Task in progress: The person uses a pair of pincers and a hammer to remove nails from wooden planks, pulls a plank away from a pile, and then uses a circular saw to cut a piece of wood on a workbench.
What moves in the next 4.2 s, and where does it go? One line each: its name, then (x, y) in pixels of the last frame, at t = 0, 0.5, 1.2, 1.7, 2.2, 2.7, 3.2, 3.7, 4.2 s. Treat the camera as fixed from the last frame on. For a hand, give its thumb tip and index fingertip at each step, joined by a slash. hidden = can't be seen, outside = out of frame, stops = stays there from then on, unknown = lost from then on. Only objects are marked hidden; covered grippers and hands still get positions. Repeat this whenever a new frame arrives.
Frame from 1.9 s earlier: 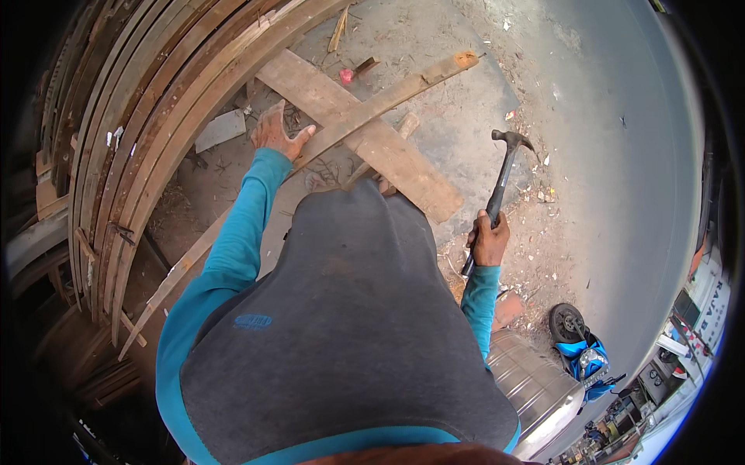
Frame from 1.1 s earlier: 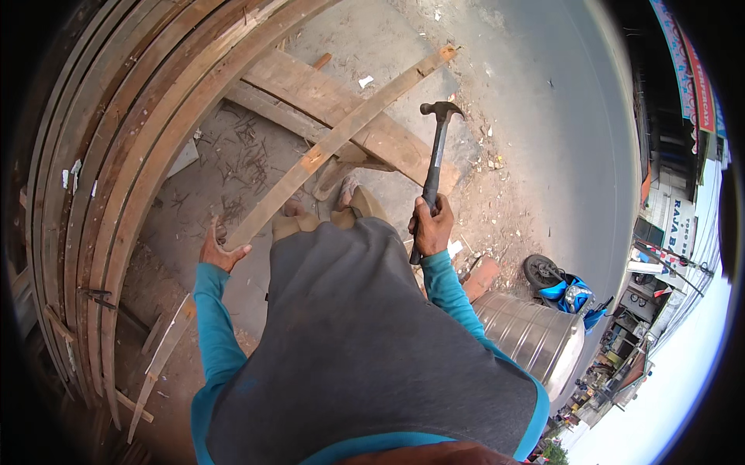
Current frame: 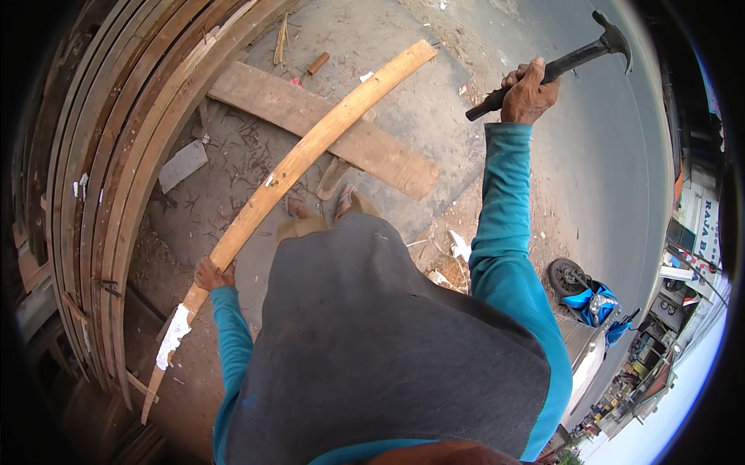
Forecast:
claw hammer with black grip: (565, 65) (545, 51) (532, 46) (533, 49) (512, 55) (423, 104) (318, 202) (301, 237) (307, 236)
long narrow wooden plank: (240, 230) (239, 233) (240, 230) (241, 236) (240, 232) (245, 229) (215, 266) (194, 296) (190, 311)
left hand: (233, 265)/(208, 257) (230, 268)/(208, 263) (229, 267)/(207, 261) (229, 270)/(207, 264) (229, 269)/(207, 262) (232, 267)/(211, 259) (234, 266)/(203, 259) (227, 344)/(210, 347) (189, 341)/(164, 335)
right hand: (532, 60)/(528, 67) (525, 53)/(522, 65) (511, 47)/(509, 57) (516, 48)/(511, 57) (489, 57)/(490, 68) (409, 119)/(414, 129) (321, 224)/(335, 228) (297, 247)/(308, 255) (302, 245)/(309, 254)

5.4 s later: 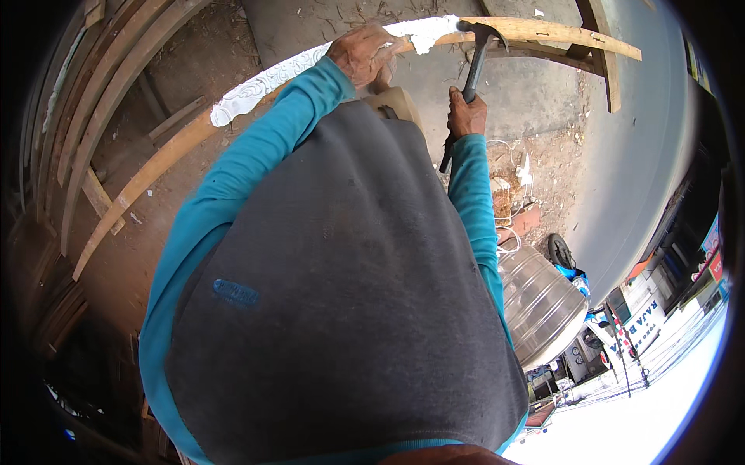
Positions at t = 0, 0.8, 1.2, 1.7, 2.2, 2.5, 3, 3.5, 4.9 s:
claw hammer with black grip: (470, 84) (473, 85) (453, 128) (444, 168) (485, 199) (416, 200) (532, 218) (488, 155) (516, 98)
long narrow wooden plank: (332, 56) (336, 52) (336, 78) (340, 106) (340, 102) (344, 106) (360, 136) (397, 152) (346, 105)
left hand: (392, 52)/(388, 44) (286, 89)/(275, 52) (288, 117)/(283, 93) (296, 141)/(299, 121) (297, 136)/(303, 118) (301, 137)/(306, 121) (299, 169)/(303, 146) (278, 190)/(284, 172) (283, 173)/(286, 130)
right hand: (451, 88)/(455, 102) (454, 95)/(457, 108) (435, 147)/(437, 156) (424, 194)/(437, 193) (431, 214)/(443, 211) (410, 212)/(420, 214) (486, 231)/(486, 230) (475, 157)/(469, 172) (504, 87)/(494, 103)

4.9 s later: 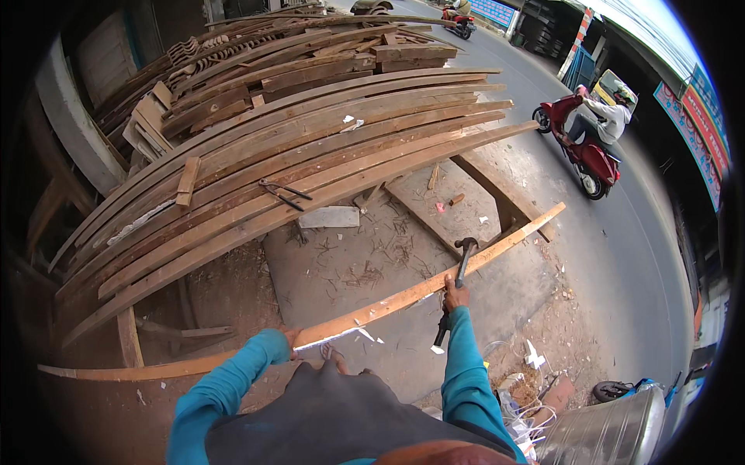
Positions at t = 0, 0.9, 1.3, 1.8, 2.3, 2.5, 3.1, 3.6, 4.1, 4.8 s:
claw hammer with black grip: (460, 277) (440, 302) (448, 391) (411, 293) (381, 330) (375, 336) (363, 306) (376, 334) (356, 350) (308, 325)
long narrow wooden plank: (343, 324) (335, 308) (332, 308) (312, 309) (301, 324) (300, 322) (298, 309) (299, 315) (285, 320) (262, 322)
left hand: (296, 358)/(300, 330) (286, 331)/(288, 311) (287, 335)/(288, 310) (273, 330)/(273, 314) (282, 330)/(285, 321) (280, 329)/(285, 319) (281, 328)/(281, 310) (283, 328)/(283, 315) (274, 331)/(272, 301) (215, 338)/(213, 323)
right hand: (447, 274)/(448, 290) (436, 320)/(446, 328) (448, 402)/(459, 407) (388, 323)/(393, 322) (365, 354)/(375, 364) (364, 353)/(379, 359) (347, 332)/(362, 338) (369, 347)/(375, 359) (348, 356)/(355, 368) (292, 355)/(304, 356)

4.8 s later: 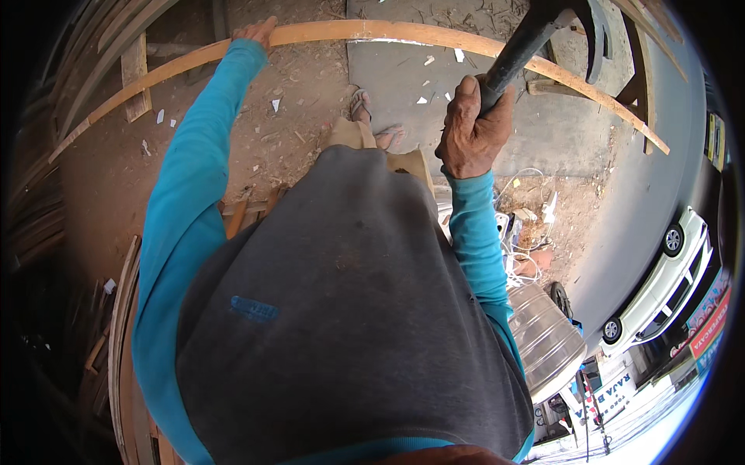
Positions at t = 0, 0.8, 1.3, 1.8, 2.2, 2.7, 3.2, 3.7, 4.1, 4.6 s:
claw hammer with black grip: (516, 56) (424, 102) (395, 109) (379, 97) (408, 100) (416, 119) (396, 101) (386, 95) (368, 20) (358, 2)
long narrow wooden plank: (343, 29) (338, 33) (334, 43) (325, 45) (321, 45) (324, 42) (322, 43) (321, 42) (318, 43) (327, 45)
left hand: (266, 44)/(269, 24) (274, 39)/(279, 28) (282, 63)/(288, 37) (289, 65)/(296, 35) (290, 61)/(295, 34) (291, 63)/(295, 36) (297, 60)/(294, 35) (293, 59)/(294, 34) (293, 58)/(293, 36) (299, 54)/(304, 36)
right hand: (466, 82)/(471, 90) (401, 114)/(411, 130) (375, 124)/(382, 143) (360, 113)/(376, 128) (371, 105)/(377, 115) (371, 118)/(372, 123) (360, 107)/(370, 112) (356, 105)/(367, 116) (328, 60)/(356, 72) (370, 13)/(389, 3)

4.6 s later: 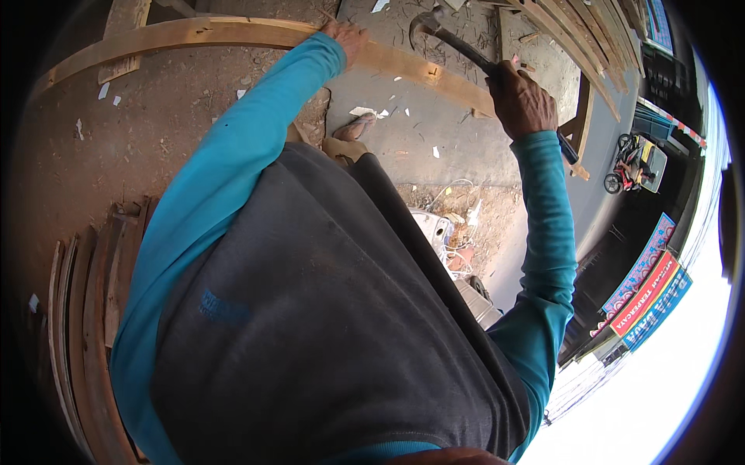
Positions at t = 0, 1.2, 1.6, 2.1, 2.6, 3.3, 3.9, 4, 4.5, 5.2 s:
claw hammer with black grip: (480, 62) (498, 111) (617, 183) (633, 206) (624, 193) (506, 145) (427, 116) (431, 110) (424, 113) (373, 124)
long narrow wooden plank: (378, 58) (380, 58) (373, 54) (373, 50) (374, 50) (382, 51) (380, 47) (377, 45) (347, 36) (271, 25)
left hand: (346, 57)/(357, 41) (346, 60)/(358, 39) (342, 56)/(350, 36) (340, 57)/(350, 36) (339, 49)/(353, 32) (348, 49)/(360, 31) (349, 47)/(361, 29) (346, 43)/(360, 24) (326, 57)/(333, 27) (183, 44)/(194, 7)
right hand: (490, 79)/(503, 77) (475, 126)/(479, 134) (585, 155)/(568, 146) (614, 189)/(589, 165) (605, 176)/(582, 161) (475, 140)/(476, 144) (411, 126)/(414, 139) (416, 120)/(413, 136) (412, 117)/(408, 128) (379, 107)/(366, 121)

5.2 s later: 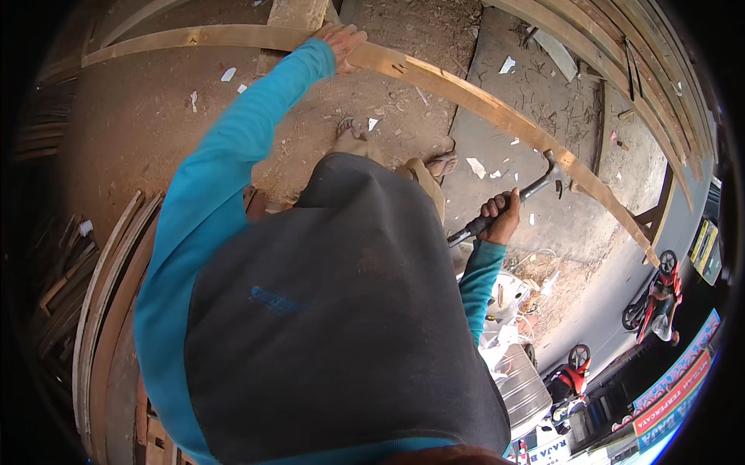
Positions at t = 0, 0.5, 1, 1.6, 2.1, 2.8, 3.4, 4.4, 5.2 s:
claw hammer with black grip: (512, 202) (408, 144) (422, 149) (367, 120) (399, 142) (398, 122) (446, 129) (521, 183) (567, 163)
long narrow wooden plank: (436, 81) (431, 80) (432, 77) (448, 83) (427, 77) (414, 72) (416, 75) (483, 125) (529, 118)
left hand: (349, 69)/(363, 36) (357, 73)/(363, 45) (358, 67)/(365, 43) (352, 66)/(361, 43) (357, 71)/(363, 46) (359, 68)/(369, 44) (358, 71)/(371, 48) (315, 74)/(335, 42) (327, 63)/(338, 36)
right hand: (520, 190)/(507, 198) (392, 140)/(385, 153) (405, 139)/(397, 151) (351, 116)/(346, 130) (359, 135)/(369, 142) (366, 126)/(371, 141) (381, 117)/(385, 132) (535, 175)/(521, 170) (582, 156)/(569, 151)

